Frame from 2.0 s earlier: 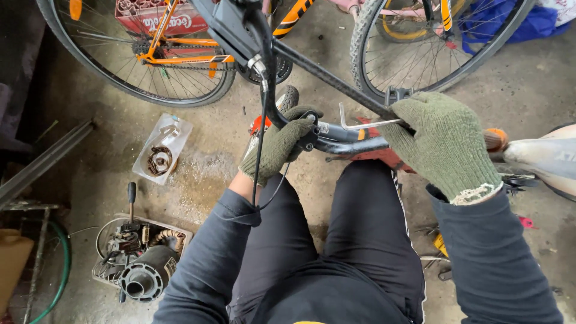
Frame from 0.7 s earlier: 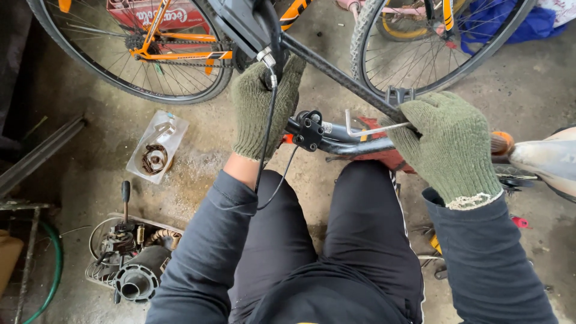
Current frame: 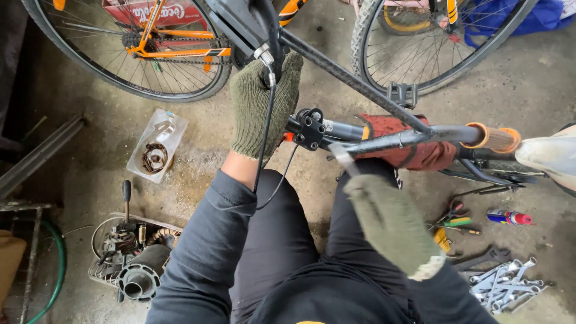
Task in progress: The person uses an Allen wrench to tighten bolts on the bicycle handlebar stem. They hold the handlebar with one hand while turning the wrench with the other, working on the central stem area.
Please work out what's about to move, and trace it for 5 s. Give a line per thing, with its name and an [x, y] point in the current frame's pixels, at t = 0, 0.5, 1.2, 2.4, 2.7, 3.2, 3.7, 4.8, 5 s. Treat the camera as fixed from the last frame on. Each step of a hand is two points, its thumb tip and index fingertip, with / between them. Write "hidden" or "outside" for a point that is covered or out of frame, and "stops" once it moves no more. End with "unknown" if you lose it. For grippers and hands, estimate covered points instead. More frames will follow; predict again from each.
silver L-shaped Allen wrench: [349, 166] [344, 165] [338, 177] [308, 193] [316, 167] [339, 166] [336, 166] [323, 189] [283, 182]
left hand: [296, 62]/[291, 72] [296, 61]/[289, 73] [297, 61]/[290, 71] [293, 57]/[282, 86] [290, 58]/[281, 84] [292, 57]/[285, 82] [295, 57]/[282, 84] [296, 60]/[289, 72] [296, 60]/[288, 81]
right hand: [359, 197]/[350, 188] [351, 184]/[354, 164] [340, 197]/[343, 185] [310, 162]/[316, 135] [309, 161]/[306, 143] [324, 154]/[324, 132] [324, 155]/[322, 133] [319, 184]/[312, 179] [291, 170]/[282, 170]

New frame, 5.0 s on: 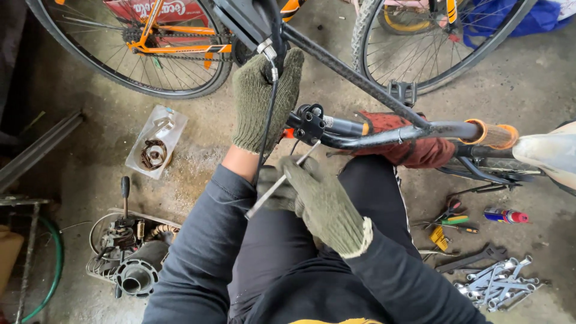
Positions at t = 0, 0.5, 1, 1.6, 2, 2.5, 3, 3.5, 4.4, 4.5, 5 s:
silver L-shaped Allen wrench: [283, 179] [340, 157] [341, 158] [342, 159] [342, 157] [342, 157] [341, 157] [297, 187] [337, 160] [336, 160] [301, 193]
left hand: [296, 58]/[287, 78] [294, 58]/[284, 80] [296, 58]/[285, 79] [294, 57]/[285, 82] [293, 58]/[287, 71] [293, 57]/[288, 72] [295, 57]/[291, 65] [292, 54]/[283, 81] [293, 57]/[284, 76] [292, 57]/[287, 68] [292, 56]/[282, 79]
right hand: [291, 168]/[282, 168] [304, 178]/[293, 166] [339, 165]/[333, 134] [335, 164]/[331, 137] [340, 166]/[329, 134] [337, 165]/[336, 128] [339, 168]/[327, 137] [301, 161]/[316, 126] [327, 160]/[323, 136] [326, 159]/[324, 138] [313, 151]/[299, 158]

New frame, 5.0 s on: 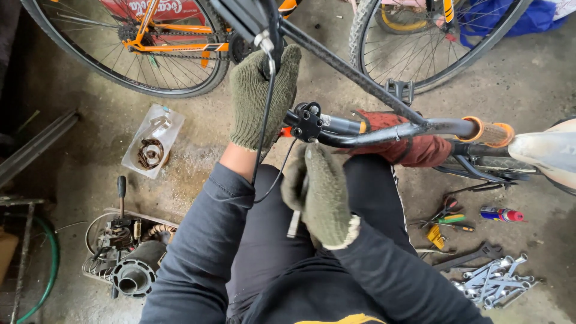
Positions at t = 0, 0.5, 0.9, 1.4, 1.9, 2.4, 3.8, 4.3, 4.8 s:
silver L-shaped Allen wrench: [301, 193] [307, 179] [338, 154] [336, 154] [336, 153] [337, 155] [327, 157] [334, 158] [325, 159]
right hand: [314, 150]/[299, 157] [305, 168]/[285, 169] [336, 164]/[333, 150] [344, 156]/[342, 143] [320, 143]/[320, 131] [326, 147]/[327, 137] [319, 164]/[321, 148] [328, 161]/[324, 139] [317, 153]/[308, 161]

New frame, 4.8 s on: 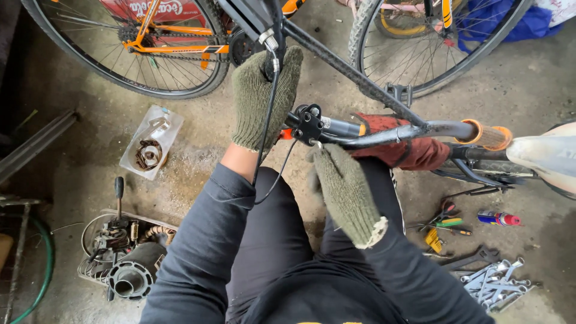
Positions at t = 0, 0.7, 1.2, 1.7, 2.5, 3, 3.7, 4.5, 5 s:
silver L-shaped Allen wrench: [326, 160] [303, 173] [337, 156] [336, 158] [315, 195] [302, 195] [337, 158] [338, 158] [299, 193]
right hand: [318, 153]/[309, 161] [308, 170]/[307, 157] [333, 159]/[334, 142] [328, 149]/[327, 141] [324, 154]/[305, 163] [311, 163]/[294, 160] [329, 159]/[328, 140] [324, 154]/[325, 144] [317, 157]/[306, 160]

